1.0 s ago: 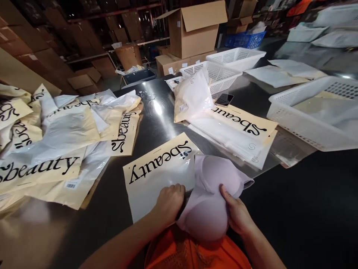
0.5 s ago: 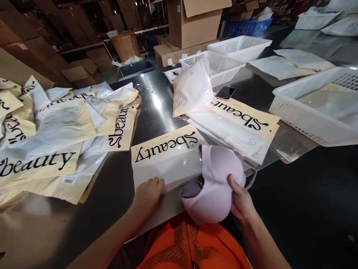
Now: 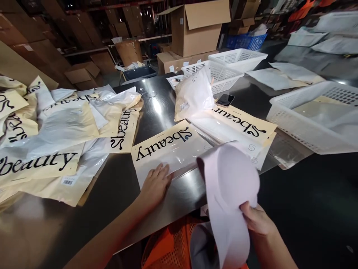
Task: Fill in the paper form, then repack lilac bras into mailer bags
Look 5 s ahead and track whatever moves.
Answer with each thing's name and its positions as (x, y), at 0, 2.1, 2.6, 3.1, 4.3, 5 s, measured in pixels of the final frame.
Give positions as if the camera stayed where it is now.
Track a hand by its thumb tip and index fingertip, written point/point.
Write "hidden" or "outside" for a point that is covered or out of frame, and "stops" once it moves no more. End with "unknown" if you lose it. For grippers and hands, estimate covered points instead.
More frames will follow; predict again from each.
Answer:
lilac bra: (229, 200) hidden (175, 158) hidden hidden hidden
cream and translucent beauty mailer bag: (169, 155) (181, 155) (170, 151) (174, 155) (165, 166) (165, 175)
left hand: (164, 181)/(174, 174) (159, 187)/(172, 172) (149, 176)/(152, 151) (161, 193)/(176, 173) (196, 190)/(195, 210) (108, 194)/(116, 214)

